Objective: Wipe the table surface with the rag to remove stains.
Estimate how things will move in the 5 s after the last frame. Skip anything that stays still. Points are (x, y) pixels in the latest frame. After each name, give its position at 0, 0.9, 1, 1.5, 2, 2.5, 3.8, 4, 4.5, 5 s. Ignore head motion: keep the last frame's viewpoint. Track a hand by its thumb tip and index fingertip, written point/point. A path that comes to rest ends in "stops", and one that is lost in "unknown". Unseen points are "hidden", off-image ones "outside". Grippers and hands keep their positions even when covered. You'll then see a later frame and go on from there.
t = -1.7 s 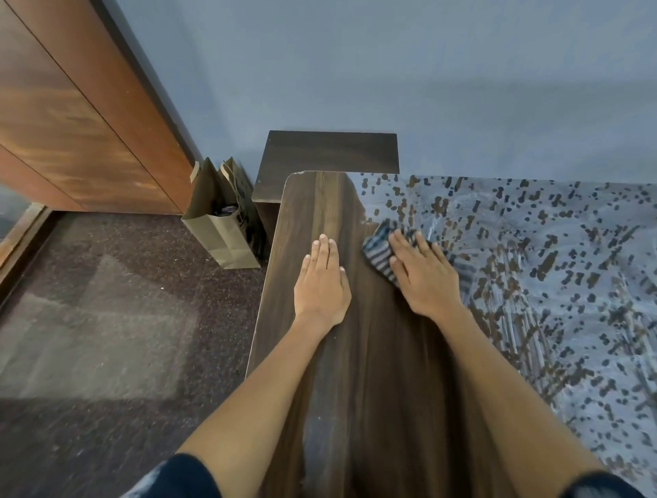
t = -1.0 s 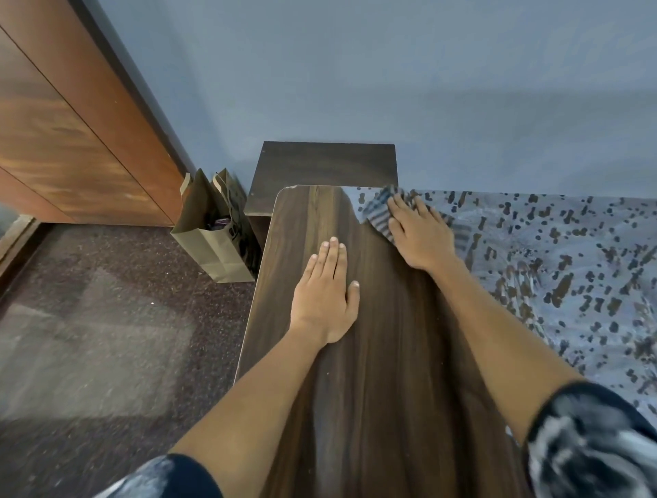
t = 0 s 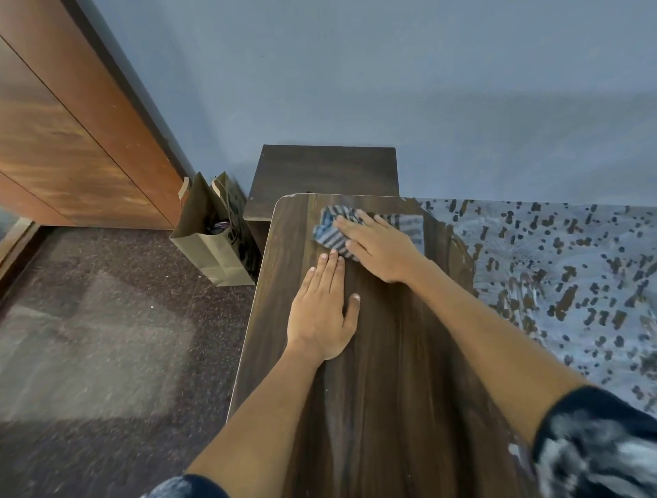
blue striped rag: (368, 232) (439, 216) (419, 221) (451, 241) (475, 283) (500, 346) (540, 441) (483, 477) outside outside
left hand: (356, 288)/(338, 250) (357, 293)/(340, 253) (357, 292)/(339, 253) (351, 288)/(338, 254) (352, 312)/(336, 277) (363, 372)/(345, 333) outside/(361, 438) outside/(364, 458) outside outside
right hand: (348, 236)/(337, 215) (413, 208)/(413, 187) (394, 220)/(390, 197) (425, 235)/(425, 211) (449, 273)/(449, 246) (471, 340)/(461, 304) (509, 432)/(492, 385) (442, 472)/(425, 419) outside/(508, 475) outside

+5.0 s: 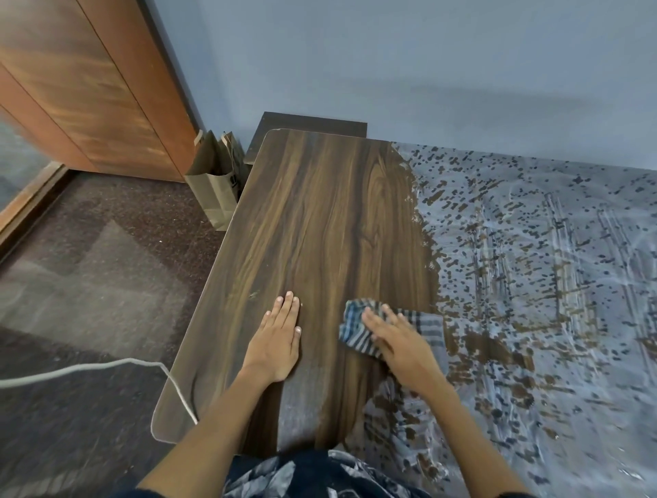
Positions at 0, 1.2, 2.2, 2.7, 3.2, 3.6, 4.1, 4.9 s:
blue striped rag: (393, 333) (339, 336) (398, 393) (383, 467) (377, 447) (466, 398) (449, 371) (464, 310)
left hand: (298, 327)/(293, 294) (292, 369)/(281, 332) (275, 404)/(272, 367) (284, 407)/(283, 368) (309, 374)/(305, 344) (364, 351)/(359, 322) (364, 323)/(357, 299) (368, 284)/(364, 260)
right hand: (375, 330)/(364, 310) (324, 347)/(301, 324) (375, 384)/(370, 351) outside/(337, 453) (356, 474)/(329, 439) (444, 398)/(421, 369) (434, 390)/(404, 361) (448, 312)/(427, 289)

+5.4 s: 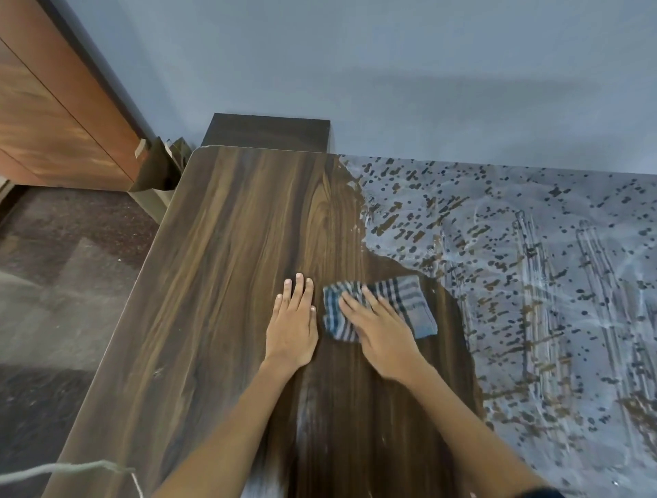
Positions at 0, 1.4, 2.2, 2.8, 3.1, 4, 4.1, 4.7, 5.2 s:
blue striped rag: (380, 309) (397, 241) (400, 184) (392, 177) (347, 174) (420, 210) (427, 199) (433, 233) (433, 285)
left hand: (310, 302)/(305, 273) (326, 223)/(321, 201) (328, 220)/(322, 199) (328, 221)/(322, 202) (328, 221)/(320, 203) (327, 223)/(320, 205) (328, 226)/(322, 205) (337, 279)/(330, 261) (338, 321)/(332, 292)
right hand: (356, 320)/(342, 291) (378, 240)/(366, 221) (381, 181)/(380, 163) (372, 174)/(368, 156) (330, 179)/(320, 161) (401, 209)/(392, 191) (407, 194)/(402, 175) (413, 229)/(403, 209) (417, 286)/(403, 262)

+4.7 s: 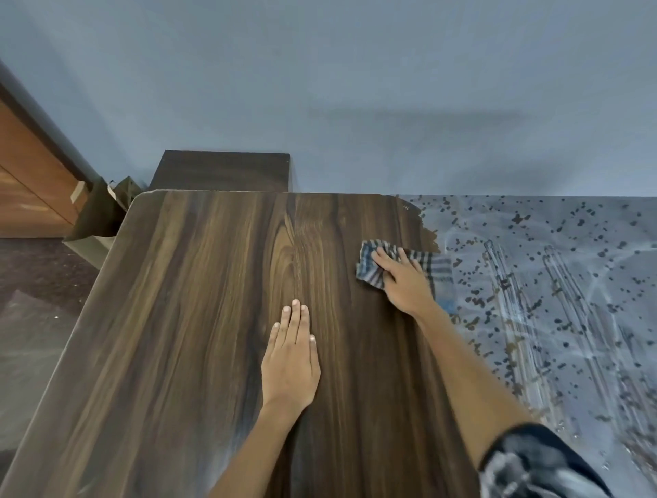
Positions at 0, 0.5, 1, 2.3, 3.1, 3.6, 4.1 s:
blue striped rag: (407, 272) (413, 331) (419, 428) outside outside outside outside
left hand: (308, 336)/(298, 314) (312, 391)/(303, 353) (311, 452)/(303, 396) outside outside outside outside/(401, 461)
right hand: (385, 269)/(373, 248) (396, 334)/(379, 308) (406, 435)/(378, 402) outside outside outside outside

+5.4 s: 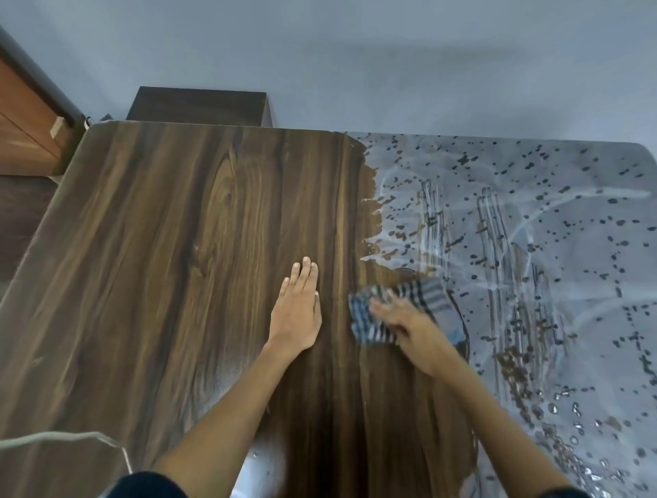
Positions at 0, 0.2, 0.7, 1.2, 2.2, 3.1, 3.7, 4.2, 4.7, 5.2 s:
blue striped rag: (404, 312) (393, 251) (404, 230) (410, 220) (380, 177) (358, 141) (408, 144) (429, 159) (431, 181) (401, 185)
left hand: (313, 287)/(310, 258) (317, 272)/(313, 244) (319, 244)/(316, 218) (327, 215)/(322, 191) (331, 182)/(325, 156) (333, 179)/(330, 158) (336, 186)/(341, 168) stops
right hand: (390, 320)/(371, 297) (379, 256)/(364, 235) (389, 231)/(374, 214) (397, 221)/(384, 201) (366, 181)/(353, 163) (343, 141)/(330, 127) (392, 140)/(376, 128) (418, 155)/(402, 142) (418, 184)/(407, 169) (388, 191)/(372, 178)

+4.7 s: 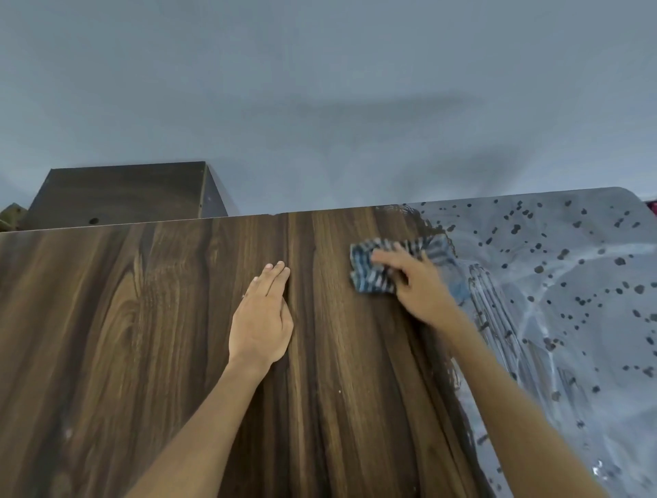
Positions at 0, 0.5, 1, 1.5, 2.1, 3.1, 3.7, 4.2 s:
blue striped rag: (407, 267) (369, 279) (345, 302) (382, 329) (351, 281) (355, 466) (393, 492) (436, 496)
left hand: (279, 295)/(284, 267) (280, 292)/(285, 265) (285, 300)/(282, 267) (283, 361)/(277, 326) (286, 439)/(279, 399) outside/(262, 475) outside outside
right hand: (391, 272)/(374, 253) (353, 289)/(330, 274) (314, 310)/(308, 280) (355, 332)/(344, 295) (322, 282)/(326, 244) (338, 494)/(296, 455) outside/(330, 476) outside/(371, 449)

